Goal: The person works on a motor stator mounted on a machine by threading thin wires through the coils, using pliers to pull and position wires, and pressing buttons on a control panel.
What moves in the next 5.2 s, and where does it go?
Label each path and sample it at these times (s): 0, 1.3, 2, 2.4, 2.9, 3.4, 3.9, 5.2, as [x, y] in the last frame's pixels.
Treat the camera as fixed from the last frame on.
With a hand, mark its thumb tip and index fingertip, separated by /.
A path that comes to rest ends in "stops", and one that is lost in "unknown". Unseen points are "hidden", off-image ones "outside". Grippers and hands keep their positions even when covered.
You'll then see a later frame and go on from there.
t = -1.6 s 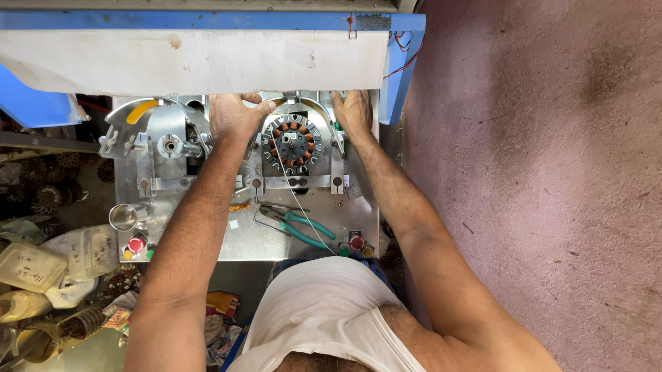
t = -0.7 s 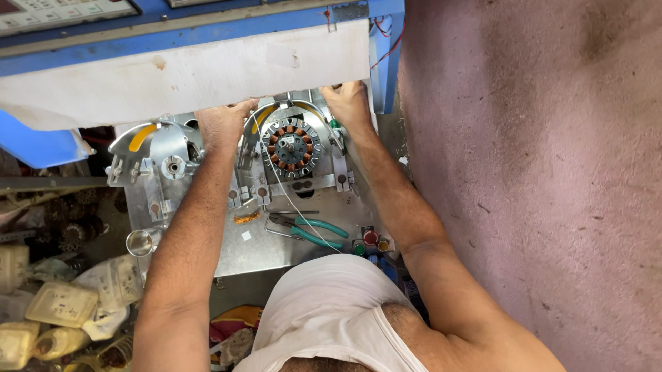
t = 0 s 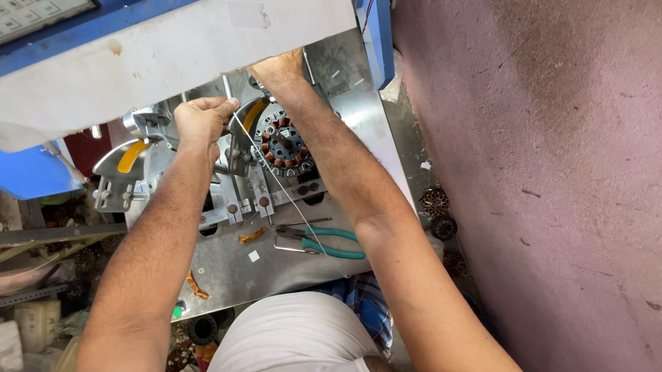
thin white sleeved wire: [277, 181] [277, 199] [271, 206] [271, 204] [268, 203] [265, 204] stops
left hand: [235, 103]/[230, 101] [236, 102]/[231, 101] [236, 102]/[231, 101] [235, 102]/[228, 100] [236, 101]/[227, 100] [236, 102]/[228, 93] [237, 103]/[221, 90] [241, 106]/[237, 109]
right hand: [238, 43]/[253, 29] [235, 59]/[251, 41] [236, 56]/[260, 41] [229, 56]/[254, 41] [229, 52]/[255, 38] [232, 49]/[256, 32] [233, 52]/[254, 42] [238, 55]/[264, 52]

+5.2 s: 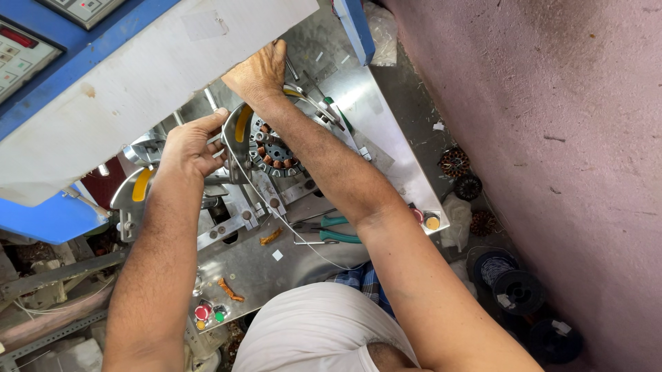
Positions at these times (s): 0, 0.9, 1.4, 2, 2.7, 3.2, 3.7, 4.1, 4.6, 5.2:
thin white sleeved wire: [269, 206] [264, 205] [266, 204] [263, 204] [264, 205] [263, 207] [265, 206] [274, 201] [277, 185] [283, 193]
left hand: [224, 111]/[222, 116] [220, 104]/[214, 109] [216, 99]/[215, 100] [201, 86]/[190, 82] [192, 83]/[188, 78] [192, 84]/[193, 83] [211, 102]/[203, 101] [224, 104]/[221, 105] [230, 106]/[229, 108] [231, 108]/[232, 105]
right hand: [212, 60]/[238, 50] [211, 61]/[234, 52] [216, 61]/[240, 53] [210, 63]/[236, 49] [216, 62]/[242, 48] [208, 65]/[235, 52] [229, 69]/[246, 64] [276, 56]/[278, 63] [286, 69]/[285, 77] [276, 59]/[274, 58]

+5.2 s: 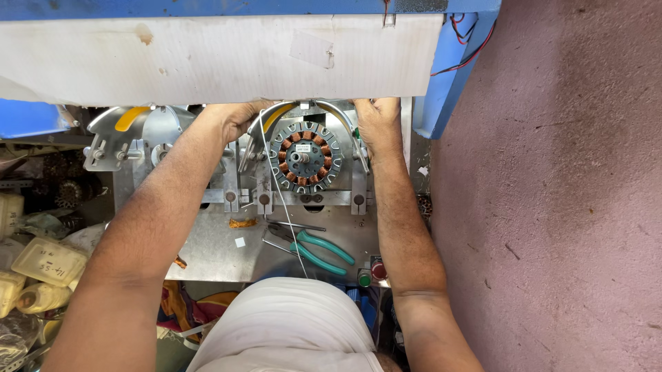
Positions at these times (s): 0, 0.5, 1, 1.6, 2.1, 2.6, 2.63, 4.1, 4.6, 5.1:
thin white sleeved wire: [282, 202] [279, 199] [278, 200] [257, 199] [244, 199] [248, 198] [247, 198] [251, 184] [258, 189] [270, 193]
left hand: [277, 98]/[277, 94] [271, 99]/[271, 96] [272, 97]/[267, 87] [265, 102]/[265, 97] [263, 105]/[263, 102] [264, 107]/[262, 102] [265, 107]/[263, 103] [274, 57]/[258, 35] [295, 65]/[286, 37] [265, 81]/[257, 53]
right hand: [351, 89]/[348, 85] [353, 80]/[352, 96] [338, 81]/[347, 76] [279, 58]/[291, 50] [281, 59]/[297, 48] [274, 51]/[296, 37] [274, 51]/[296, 37] [279, 53]/[302, 49] [335, 66]/[360, 67] [373, 98]/[381, 95]

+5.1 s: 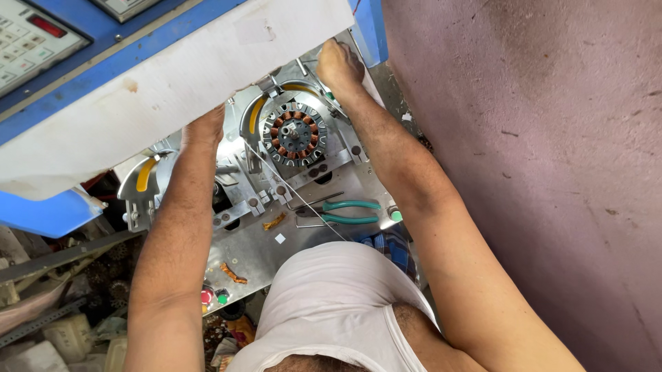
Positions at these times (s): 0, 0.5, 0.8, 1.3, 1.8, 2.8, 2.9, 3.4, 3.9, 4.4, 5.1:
thin white sleeved wire: [281, 181] [288, 186] [280, 190] [277, 191] [262, 195] [246, 187] [245, 190] [242, 192] [245, 191] [246, 192] [250, 194]
left hand: [231, 87]/[213, 68] [241, 100]/[242, 99] [240, 99]/[244, 95] [243, 107]/[262, 86] [243, 90]/[249, 91] [250, 97]/[242, 90] [246, 95]/[235, 85] [233, 95]/[233, 85] [241, 96]/[230, 84] [248, 98]/[230, 82] [244, 107]/[235, 91]
right hand: [325, 61]/[330, 55] [306, 64]/[312, 71] [254, 129]/[273, 123] [278, 105]/[283, 108] [427, 122]/[431, 123] [264, 101]/[260, 91] [266, 96]/[267, 89] [256, 87]/[266, 79] [253, 106]/[263, 101] [252, 111]/[264, 102] [254, 107]/[266, 106]

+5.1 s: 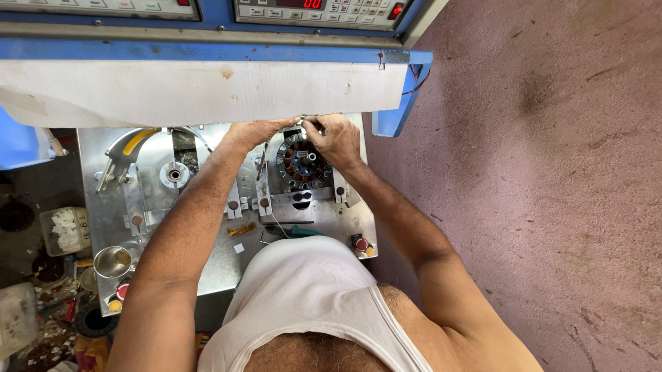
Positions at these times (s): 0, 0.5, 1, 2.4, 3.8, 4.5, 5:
thin white sleeved wire: [264, 190] [264, 194] [263, 194] [270, 190] [263, 216] [262, 218] [262, 241]
left hand: [299, 118]/[292, 103] [299, 117]/[294, 111] [299, 116]/[295, 101] [278, 112]/[276, 107] [272, 192]/[264, 174] [271, 194]/[263, 176] [262, 255]/[261, 236]
right hand: [307, 122]/[313, 125] [304, 125]/[312, 122] [315, 123]/[310, 130] [275, 164]/[282, 153] [338, 170]/[342, 165] [367, 130]/[375, 118] [312, 198]/[308, 181]

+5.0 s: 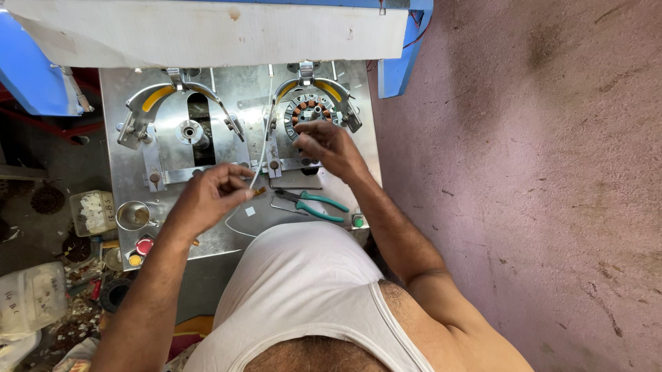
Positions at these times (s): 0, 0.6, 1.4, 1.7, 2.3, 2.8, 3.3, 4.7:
thin white sleeved wire: [252, 183] [274, 219] [245, 224] [229, 207] [197, 173] [205, 161] [223, 154] [200, 177]
left hand: [252, 195]/[252, 179] [218, 273]/[232, 254] [269, 170]/[279, 166] [284, 186]/[292, 183] [296, 188]/[300, 186] [289, 189]/[295, 187] [283, 189]/[290, 185] [281, 197]/[286, 192]
right hand: [302, 139]/[299, 127] [274, 153]/[267, 147] [291, 216]/[282, 199] [307, 173]/[301, 163] [325, 176]/[324, 166] [355, 213]/[356, 201] [360, 213]/[376, 199] [358, 213]/[364, 197]

